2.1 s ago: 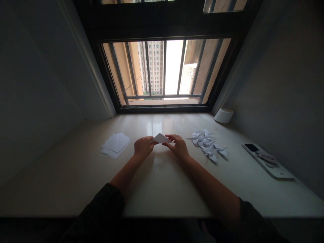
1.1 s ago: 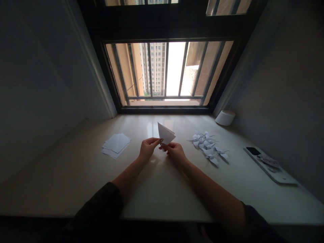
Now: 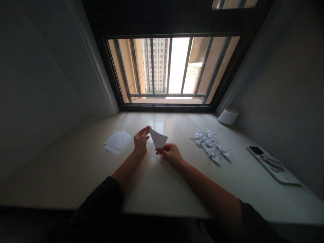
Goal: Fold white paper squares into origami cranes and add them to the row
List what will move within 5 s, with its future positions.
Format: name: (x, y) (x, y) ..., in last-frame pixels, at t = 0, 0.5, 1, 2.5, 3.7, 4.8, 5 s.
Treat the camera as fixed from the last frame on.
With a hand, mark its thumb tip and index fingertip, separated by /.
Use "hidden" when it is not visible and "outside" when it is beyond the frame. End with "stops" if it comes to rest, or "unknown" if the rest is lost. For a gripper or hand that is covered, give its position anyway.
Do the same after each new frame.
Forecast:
white folded paper square: (159, 140) (156, 138) (165, 130) (169, 135) (162, 133) (166, 129) (166, 128)
left hand: (149, 127)/(149, 126) (144, 128)/(145, 130) (160, 133)/(160, 133) (159, 137)/(159, 134) (153, 130)/(155, 130) (155, 131)/(155, 131) (156, 132)/(156, 131)
right hand: (157, 149)/(157, 152) (157, 150)/(156, 153) (164, 141)/(163, 143) (179, 131)/(180, 131) (172, 136)/(171, 136) (176, 133)/(175, 133) (177, 132)/(177, 132)

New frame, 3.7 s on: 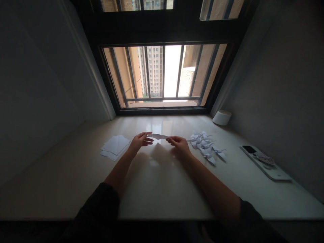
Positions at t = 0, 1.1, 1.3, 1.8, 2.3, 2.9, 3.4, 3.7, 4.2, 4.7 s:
white folded paper square: (158, 136) (162, 132) (162, 131) (159, 137) (162, 142) (161, 144) (159, 148) (159, 141) (163, 142) (158, 139)
left hand: (149, 134)/(152, 133) (152, 135)/(151, 134) (152, 135)/(152, 134) (155, 136)/(153, 130) (159, 140)/(158, 135) (159, 140)/(159, 137) (160, 142)/(159, 141) (155, 137)/(155, 137) (158, 139)/(158, 140) (154, 136)/(153, 141)
right hand: (168, 139)/(167, 139) (172, 135)/(171, 135) (173, 135)/(173, 134) (169, 137)/(170, 137) (165, 140)/(166, 134) (165, 140)/(164, 136) (164, 142)/(163, 139) (165, 140)/(170, 132) (161, 140)/(162, 145) (161, 142)/(161, 145)

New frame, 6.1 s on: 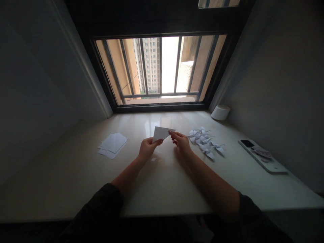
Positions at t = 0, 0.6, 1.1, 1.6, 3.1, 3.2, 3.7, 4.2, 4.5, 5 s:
white folded paper square: (161, 132) (160, 133) (159, 136) (163, 129) (155, 135) (155, 135) (153, 136) (158, 132) (159, 131) (158, 134)
left hand: (162, 141)/(161, 142) (159, 139)/(159, 141) (159, 142)/(155, 142) (158, 138)/(158, 136) (144, 130)/(145, 131) (143, 130)/(144, 132) (141, 130)/(142, 133) (146, 130)/(145, 129) (151, 133)/(147, 128) (151, 133)/(146, 125)
right hand: (170, 132)/(170, 134) (175, 129)/(173, 132) (162, 140)/(164, 134) (165, 136)/(165, 141) (157, 144)/(158, 149) (156, 144)/(158, 150) (155, 145)/(157, 150) (161, 140)/(161, 142) (162, 139)/(166, 129) (163, 138)/(162, 139)

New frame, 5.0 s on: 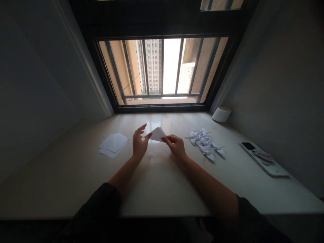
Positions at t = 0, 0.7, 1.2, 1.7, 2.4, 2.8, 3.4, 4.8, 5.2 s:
left hand: (151, 133)/(146, 125) (153, 134)/(152, 133) (152, 132)/(152, 133) (154, 133)/(153, 132) (153, 133)/(149, 137) (158, 138)/(150, 126) (158, 137)/(158, 132) (158, 137)/(155, 130) (158, 138)/(155, 130)
right hand: (164, 138)/(162, 139) (163, 139)/(166, 131) (164, 138)/(165, 139) (169, 134)/(171, 136) (167, 136)/(168, 139) (169, 134)/(171, 131) (163, 139)/(164, 132) (161, 140)/(161, 141) (161, 140)/(162, 143)

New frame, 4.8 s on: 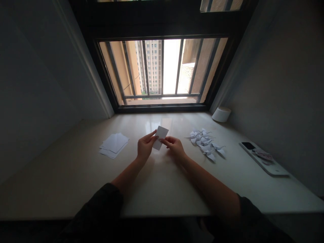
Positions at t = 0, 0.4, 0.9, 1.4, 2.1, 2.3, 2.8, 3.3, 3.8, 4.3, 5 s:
white folded paper square: (160, 137) (162, 137) (161, 138) (163, 134) (163, 134) (163, 135) (154, 132) (159, 137) (161, 133) (158, 136) (159, 133)
left hand: (158, 137)/(156, 130) (159, 138)/(156, 131) (159, 137)/(155, 130) (163, 140)/(162, 142) (164, 141)/(163, 143) (163, 142)/(163, 144) (155, 137)/(154, 137) (155, 138)/(154, 137) (159, 137)/(159, 138) (147, 130)/(148, 132) (151, 132)/(153, 136)
right hand: (162, 140)/(162, 141) (162, 140)/(163, 143) (162, 140)/(162, 143) (166, 138)/(165, 141) (166, 137)/(167, 139) (170, 134)/(170, 136) (177, 131)/(174, 134) (162, 143)/(164, 145) (161, 141)/(161, 146) (157, 145)/(158, 150) (162, 141)/(163, 146)

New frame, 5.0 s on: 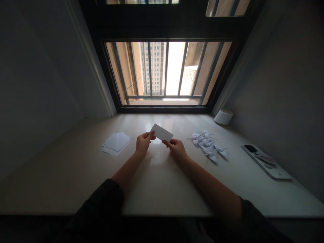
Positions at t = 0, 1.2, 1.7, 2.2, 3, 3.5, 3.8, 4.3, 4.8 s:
white folded paper square: (161, 133) (162, 141) (165, 141) (166, 140) (162, 132) (165, 132) (165, 133) (163, 141) (163, 141)
left hand: (154, 131)/(155, 135) (156, 134)/(157, 139) (162, 143)/(167, 135) (159, 143)/(161, 142) (156, 134)/(156, 134) (159, 136)/(157, 134) (159, 135)/(153, 133) (162, 138)/(161, 134) (162, 138)/(162, 134)
right hand: (164, 141)/(166, 146) (166, 139)/(164, 139) (166, 140)/(166, 142) (171, 135)/(170, 138) (174, 133)/(171, 133) (171, 135)/(170, 134) (172, 134)/(171, 135) (166, 138)/(166, 138) (168, 137)/(169, 131)

